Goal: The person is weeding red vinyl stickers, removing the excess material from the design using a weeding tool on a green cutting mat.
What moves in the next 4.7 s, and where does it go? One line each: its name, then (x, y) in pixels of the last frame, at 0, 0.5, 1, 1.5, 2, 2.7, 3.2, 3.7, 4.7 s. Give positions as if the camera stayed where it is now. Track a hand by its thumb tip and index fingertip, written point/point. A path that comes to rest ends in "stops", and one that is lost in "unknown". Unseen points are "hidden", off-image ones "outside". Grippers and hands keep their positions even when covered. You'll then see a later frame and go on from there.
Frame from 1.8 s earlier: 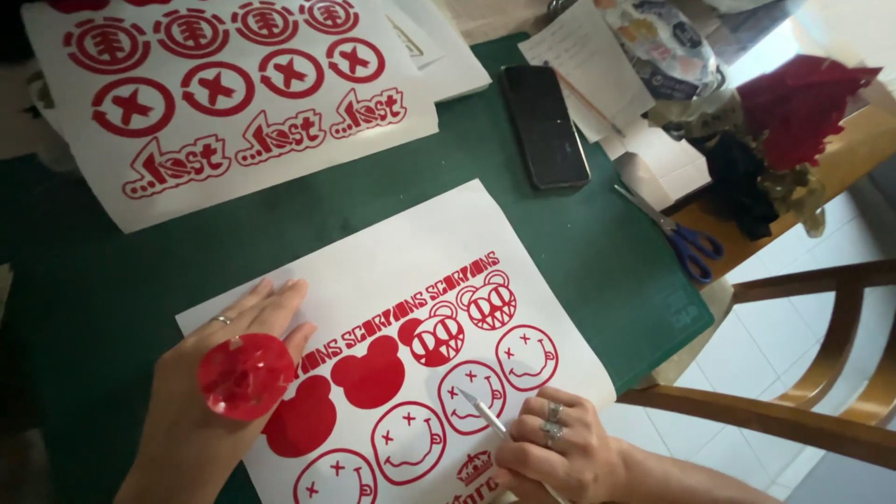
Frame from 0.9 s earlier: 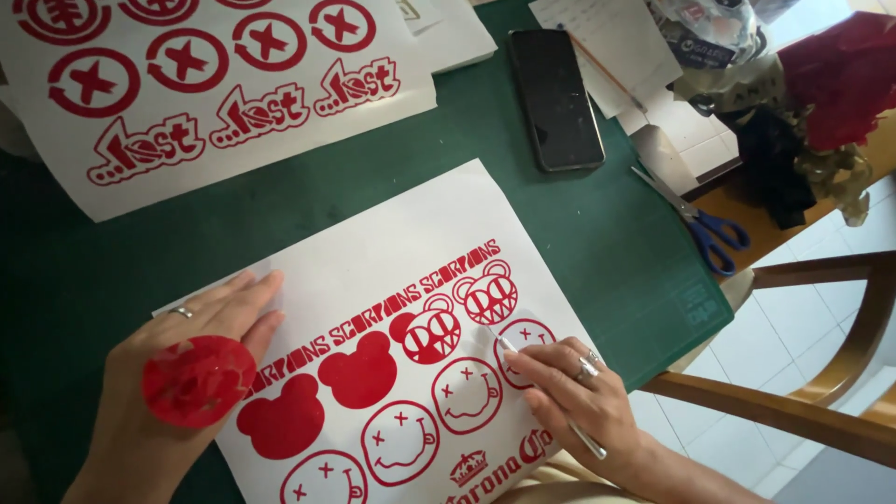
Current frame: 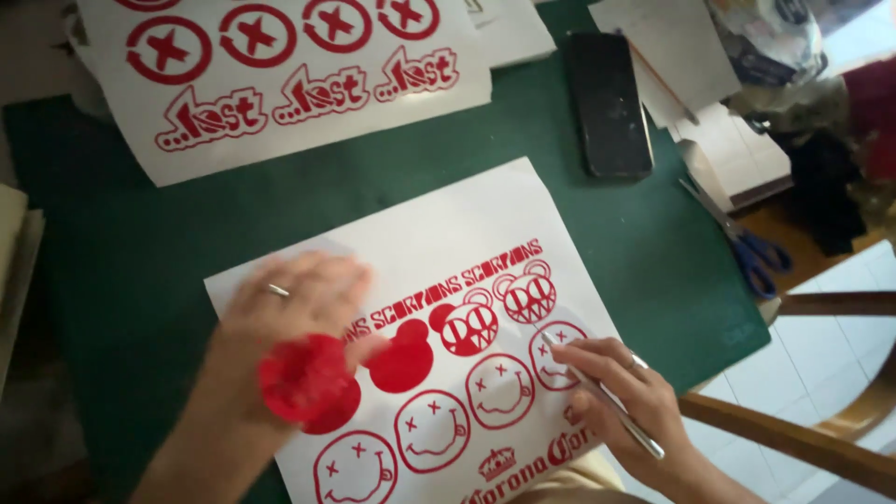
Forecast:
silver craft knife: (602, 396) (558, 373) (559, 326) (553, 332) (547, 335) (539, 336) stops
left hand: (381, 341)/(364, 274) (431, 378)/(423, 283) (429, 388)/(425, 286) (434, 385)/(425, 286) (425, 326)/(423, 284) (431, 337)/(438, 299) (430, 369)/(448, 310) (424, 298)/(429, 304) (437, 317)/(438, 324)
right hand: (580, 389)/(556, 356) (522, 376)/(506, 342) (548, 309)/(536, 327) (549, 315)/(531, 329) (545, 321)/(527, 332) (536, 330)/(517, 334) (538, 321)/(518, 329) (535, 324)/(514, 332) (531, 321)/(511, 334)

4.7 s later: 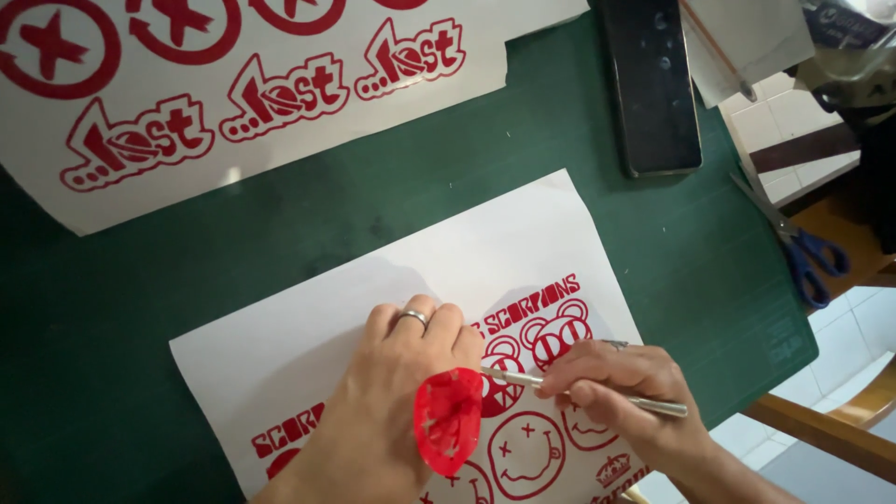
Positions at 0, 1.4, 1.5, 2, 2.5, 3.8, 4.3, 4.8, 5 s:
silver craft knife: (582, 391) (582, 390) (581, 389) (578, 387) (575, 383) (582, 390) (645, 392) (600, 492) (571, 444)
left hand: (456, 369)/(456, 373) (446, 396)/(429, 359) (427, 380)/(398, 343) (450, 354)/(458, 365) (453, 354)/(443, 368) (456, 369)/(453, 380) (403, 411)/(407, 420) (388, 399)/(378, 388) (383, 402)/(386, 378)
right hand: (574, 382)/(545, 388) (579, 379)/(548, 381) (578, 379)/(548, 379) (575, 377)/(546, 375) (570, 373)/(542, 374) (577, 382)/(543, 389) (651, 382)/(621, 392) (611, 475)/(567, 474) (589, 413)/(544, 441)

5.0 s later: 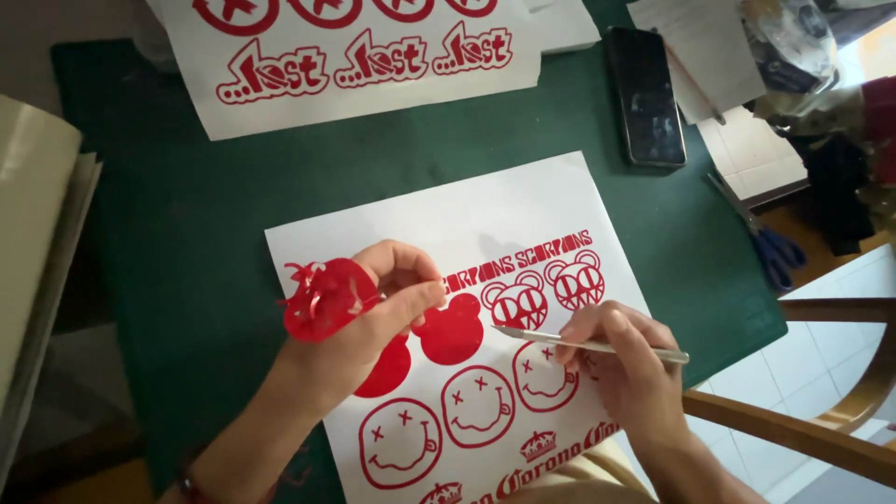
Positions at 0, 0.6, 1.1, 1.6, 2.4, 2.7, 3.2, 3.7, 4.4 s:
silver craft knife: (591, 344) (591, 332) (589, 340) (576, 331) (575, 330) (575, 330) (572, 330) stops
left hand: (439, 293)/(439, 280) (458, 323)/(459, 311) (455, 326)/(462, 310) (470, 377)/(460, 325) (465, 366)/(468, 316) (446, 353)/(474, 308) (458, 377)/(472, 309) (466, 344)/(466, 302) (470, 330)/(455, 287)
right hand: (608, 314)/(567, 347) (594, 304)/(570, 335) (583, 309)/(566, 345) (579, 309)/(555, 329) (574, 311)/(552, 333) (570, 311)/(549, 333) (570, 310)/(542, 331) (572, 322)/(544, 329) (566, 317)/(542, 336)

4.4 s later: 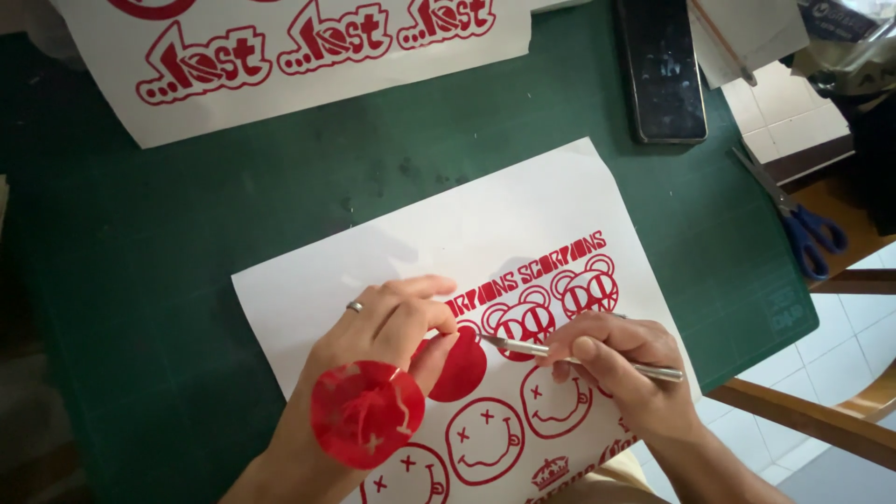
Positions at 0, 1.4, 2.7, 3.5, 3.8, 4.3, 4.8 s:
silver craft knife: (580, 357) (573, 358) (572, 360) (573, 364) (564, 366) (561, 354) (556, 354)
sticker sheet with red bears and smileys: (472, 346) (472, 346) (474, 353) (478, 357) (485, 360) stops
left hand: (467, 357)/(447, 311) (453, 394)/(458, 332) (404, 360)/(402, 364) (420, 369)/(421, 361) (437, 374)/(421, 355) (435, 401)/(430, 364) (443, 381)/(415, 354)
right hand: (578, 338)/(550, 357) (566, 342)/(538, 353) (571, 385)/(537, 349) (581, 347)/(557, 364) (558, 352)/(550, 368) (558, 326)/(542, 351) (549, 333)/(534, 355)

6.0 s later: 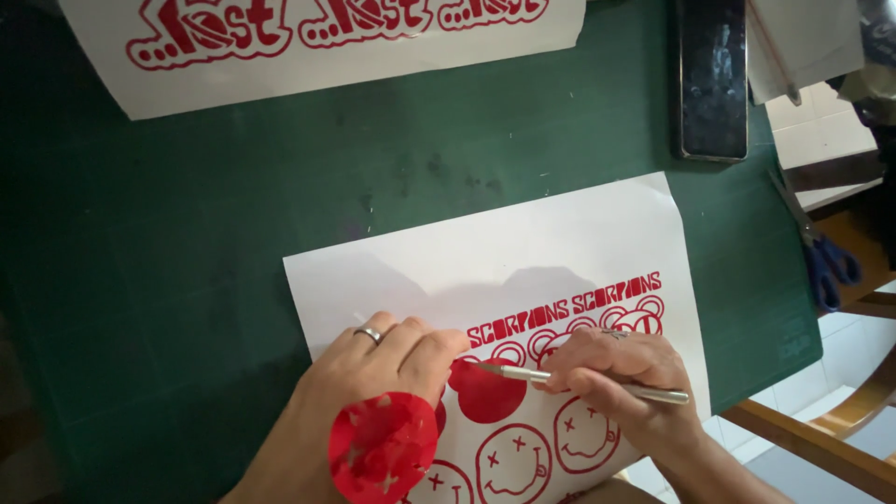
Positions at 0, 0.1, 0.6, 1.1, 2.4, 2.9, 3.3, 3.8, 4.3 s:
left hand: (488, 433)/(461, 352) (485, 427)/(464, 352) (461, 360)/(451, 364) (467, 399)/(461, 358) (467, 402)/(461, 382) (476, 415)/(461, 365) (472, 420)/(475, 346) (465, 398)/(455, 371) (483, 376)/(455, 358)
right hand: (569, 368)/(549, 379) (570, 369)/(551, 379) (569, 370)/(549, 383) (587, 359)/(562, 378) (578, 370)/(555, 388) (576, 367)/(549, 383) (564, 370)/(546, 381) (571, 366)/(550, 384) (562, 371)/(543, 384)

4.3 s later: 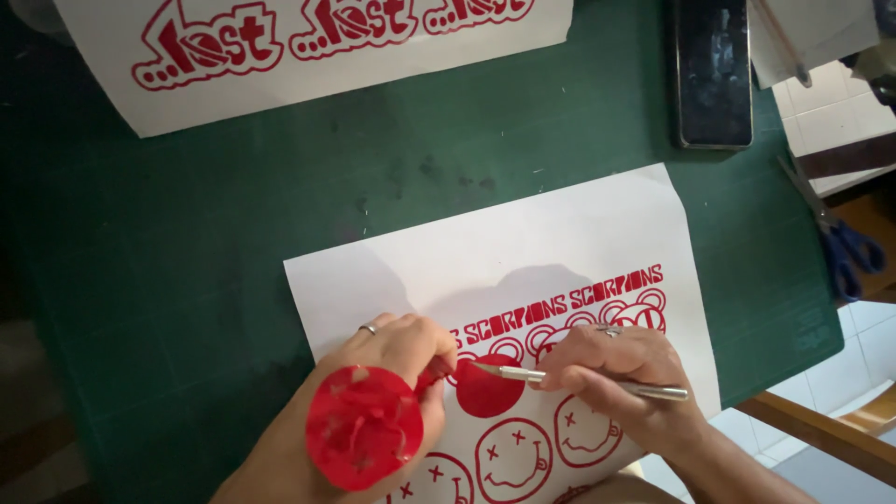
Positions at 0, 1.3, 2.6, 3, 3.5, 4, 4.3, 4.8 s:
silver craft knife: (581, 381) (581, 386) (713, 471) (652, 426) outside (632, 483) (641, 502) outside
left hand: (483, 372)/(455, 355) (491, 406)/(479, 354) (458, 384)/(456, 364) (475, 391)/(461, 357) (494, 411)/(509, 360) (517, 467)/(551, 383) (500, 441)/(519, 328) (475, 405)/(496, 335)
right hand: (560, 367)/(544, 380) (562, 374)/(543, 388) (684, 482)/(656, 443) (656, 434)/(618, 417) (679, 476)/(629, 428) (571, 406)/(568, 395) (575, 430)/(578, 426) outside/(461, 503)

